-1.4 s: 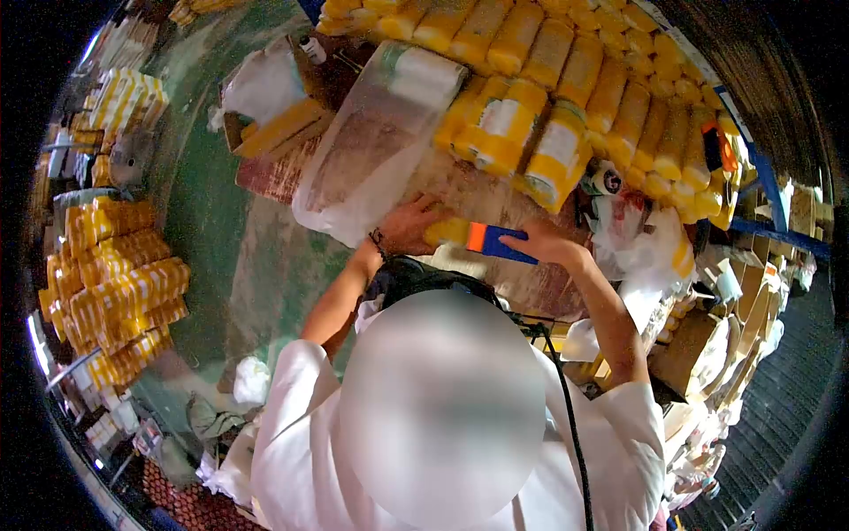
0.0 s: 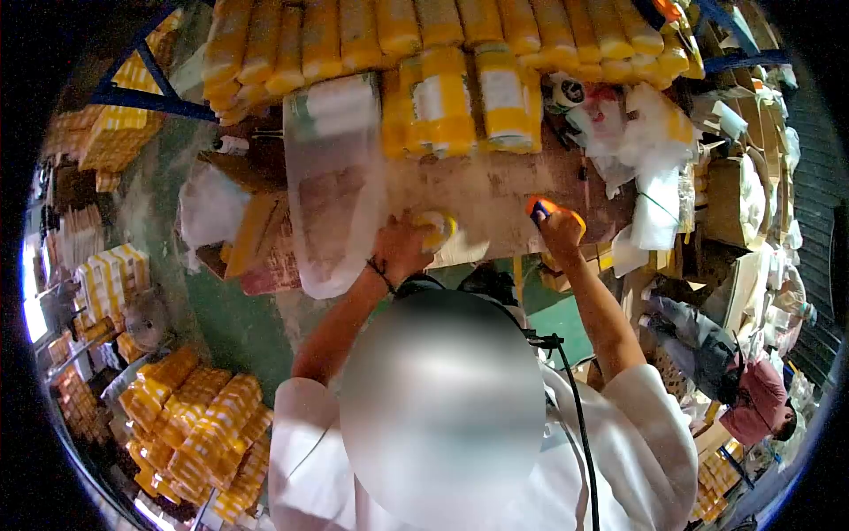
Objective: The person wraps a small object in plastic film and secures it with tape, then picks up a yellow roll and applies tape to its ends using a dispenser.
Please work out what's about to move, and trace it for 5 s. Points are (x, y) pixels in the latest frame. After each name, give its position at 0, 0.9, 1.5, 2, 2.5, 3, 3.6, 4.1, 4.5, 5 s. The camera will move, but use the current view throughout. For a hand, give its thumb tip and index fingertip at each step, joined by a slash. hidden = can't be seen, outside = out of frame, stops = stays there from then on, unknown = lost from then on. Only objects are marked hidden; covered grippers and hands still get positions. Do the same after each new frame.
yellow wrapped roll with white label: (432, 230) (445, 207) (430, 209) (429, 205) (435, 198) (441, 199) (427, 218) (450, 196) (452, 195) (460, 207)
orange and blue tape dispenser: (554, 216) (547, 202) (547, 202) (547, 202) (547, 202) (547, 202) (547, 202) (547, 202) (547, 200) (519, 230)
left hand: (433, 251)/(431, 230) (438, 236)/(421, 201) (449, 230)/(453, 206) (441, 249)/(444, 224) (425, 215)/(433, 194) (428, 216)/(433, 202) (399, 218)/(419, 221) (429, 228)/(421, 209) (444, 237)/(422, 206) (436, 232)/(434, 210)
right hand: (541, 223)/(552, 225) (468, 211)/(483, 193) (457, 185)/(463, 176) (444, 172)/(458, 166) (435, 162)/(454, 153) (459, 216)/(466, 190) (428, 245)/(439, 214) (440, 227)/(459, 202) (536, 206)/(554, 204) (518, 246)/(525, 239)

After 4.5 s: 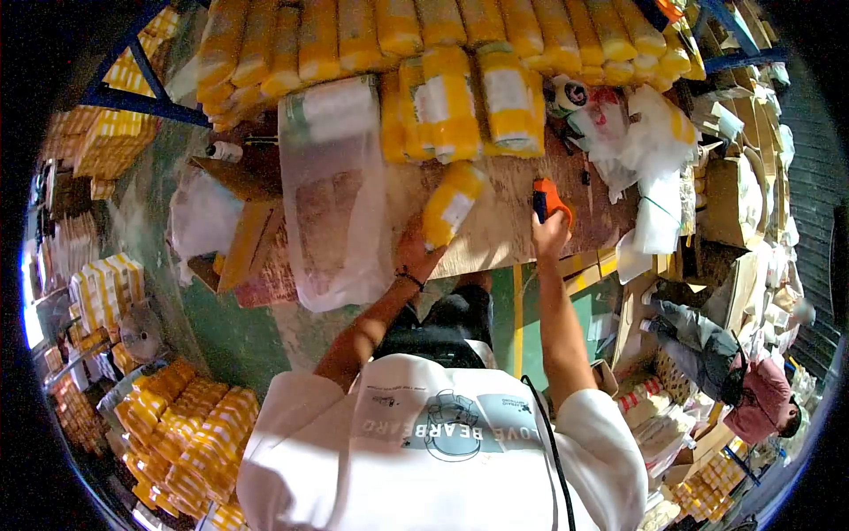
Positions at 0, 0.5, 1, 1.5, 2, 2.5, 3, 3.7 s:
yellow wrapped roll with white label: (452, 203) (462, 214) (459, 214) (459, 214) (459, 214) (456, 211) (442, 201) (435, 201)
orange and blue tape dispenser: (550, 206) (524, 237) (475, 295) (476, 270) (481, 268) (468, 259) (446, 245) (444, 246)
left hand: (445, 246)/(423, 214) (438, 241)/(436, 218) (457, 272)/(460, 272) (414, 227)/(413, 224) (417, 222)/(415, 218) (414, 229)/(409, 211) (434, 248)/(418, 212) (419, 244)/(408, 217)
right hand: (539, 212)/(557, 210) (523, 254)/(530, 247) (481, 312)/(490, 304) (480, 277)/(488, 275) (486, 271)/(495, 274) (475, 261)/(484, 261) (447, 246)/(466, 251) (446, 245)/(464, 250)

